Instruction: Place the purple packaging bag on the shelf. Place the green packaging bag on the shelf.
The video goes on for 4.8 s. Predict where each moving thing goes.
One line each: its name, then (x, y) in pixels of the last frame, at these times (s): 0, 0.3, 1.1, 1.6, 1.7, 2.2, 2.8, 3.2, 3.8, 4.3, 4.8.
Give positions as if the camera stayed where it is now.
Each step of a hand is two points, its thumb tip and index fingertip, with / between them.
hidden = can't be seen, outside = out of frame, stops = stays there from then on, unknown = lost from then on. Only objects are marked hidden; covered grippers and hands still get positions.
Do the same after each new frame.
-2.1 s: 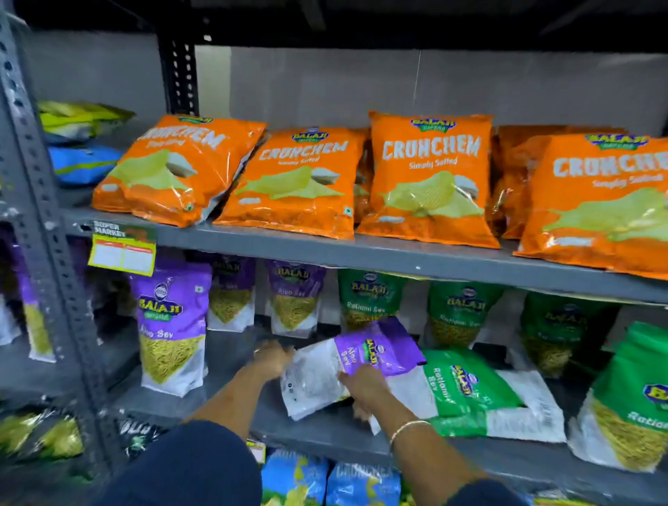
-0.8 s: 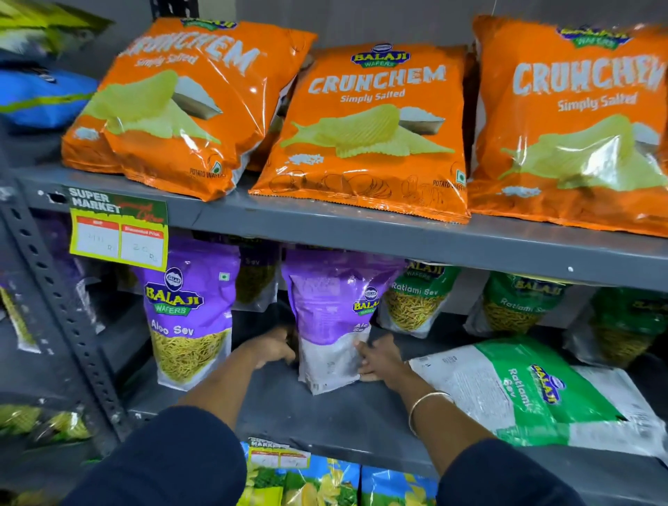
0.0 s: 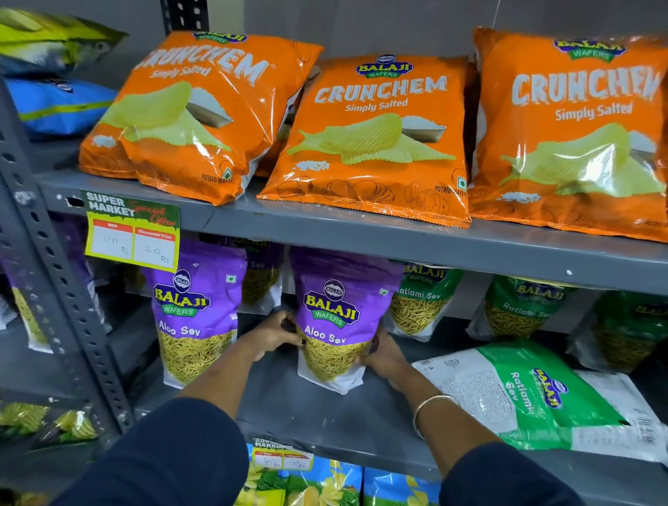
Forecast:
green Ratlami Sev pouch: (517, 388) (517, 388) (497, 394) (473, 362) (460, 349) (433, 359) (419, 368) (430, 355) (438, 353) (447, 354) (447, 354)
green Ratlami Sev pouch: (595, 428) (595, 428) (595, 428) (595, 428) (595, 428) (595, 428) (595, 428) (595, 428) (595, 428) (587, 414) (600, 409)
left hand: (306, 347)/(302, 324) (310, 347)/(306, 324) (453, 370)/(428, 345) (440, 401)/(413, 366) (433, 407)/(400, 358) (388, 403)/(389, 378) (398, 418)/(396, 369) (416, 403)/(381, 349) (442, 393)/(387, 341) (575, 419)/(565, 438) (564, 395)/(539, 389)
right hand: (352, 365)/(364, 332) (349, 366)/(357, 335) (480, 374)/(494, 404) (473, 386)/(492, 373) (464, 393)/(484, 367) (461, 402)/(481, 389) (428, 435)/(447, 385) (437, 423)/(458, 374) (490, 404)/(500, 371) (571, 377)/(559, 358) (590, 401)/(587, 394)

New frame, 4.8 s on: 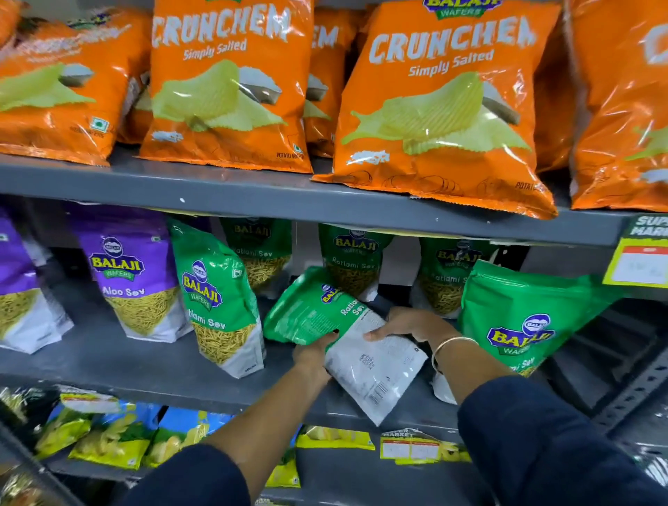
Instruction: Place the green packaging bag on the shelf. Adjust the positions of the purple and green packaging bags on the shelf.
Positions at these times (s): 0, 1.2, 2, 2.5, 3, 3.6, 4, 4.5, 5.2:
purple Aloo Sev pouch: (127, 275) (127, 275) (127, 275) (127, 275) (127, 275) (127, 275) (127, 275) (130, 279) (76, 290)
green Ratlami Sev pouch: (214, 297) (214, 297) (214, 297) (214, 297) (214, 297) (225, 303) (240, 307) (247, 306) (247, 306)
green Ratlami Sev pouch: (348, 339) (367, 304) (373, 309) (361, 320) (370, 318) stops
left hand: (341, 332)/(333, 330) (353, 330)/(343, 293) (357, 346)/(348, 316) (347, 358)/(335, 322) (248, 371)/(234, 385) (223, 348)/(218, 314) (240, 353)/(221, 316) (119, 315)/(103, 289) (63, 336)/(107, 301)
right hand: (365, 336)/(382, 333) (375, 348)/(393, 319) (372, 347)/(383, 327) (367, 360)/(373, 332) (293, 410)/(316, 428) (243, 358)/(270, 329) (256, 374)/(271, 367) (154, 331)/(188, 308) (102, 262)/(107, 253)

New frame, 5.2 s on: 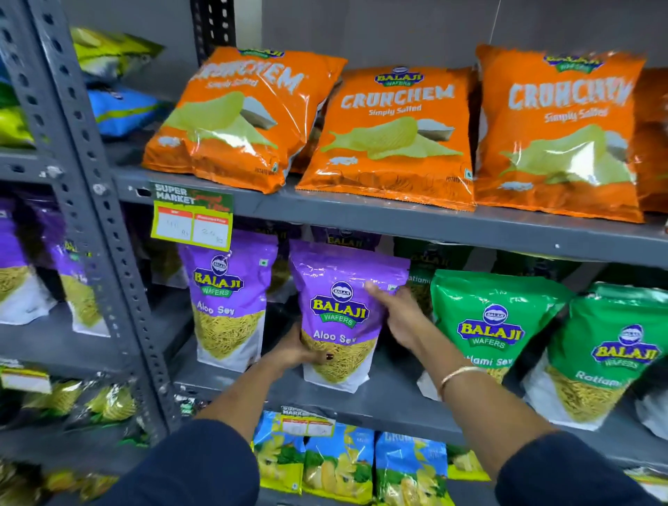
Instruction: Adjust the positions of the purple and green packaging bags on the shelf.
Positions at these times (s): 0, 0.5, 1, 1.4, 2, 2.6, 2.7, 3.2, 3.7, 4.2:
green Ratlami Sev pouch: (485, 336) (485, 336) (485, 336) (481, 339) (463, 343) (449, 342) stops
left hand: (338, 360)/(320, 324) (334, 367)/(314, 329) (335, 405)/(307, 405) (457, 385)/(416, 343) (437, 388)/(404, 351) (426, 401)/(393, 366) (424, 415)/(397, 395) (581, 404)/(533, 363) (575, 398)/(526, 359) (580, 424)/(528, 385)
right hand: (360, 289)/(364, 281) (335, 364)/(348, 332) (399, 407)/(411, 403) (488, 384)/(504, 359) (497, 297)/(498, 291) (470, 383)/(481, 361) (500, 412)/(509, 409) (609, 401)/(601, 369) (654, 316)/(644, 306) (606, 425)/(618, 426)

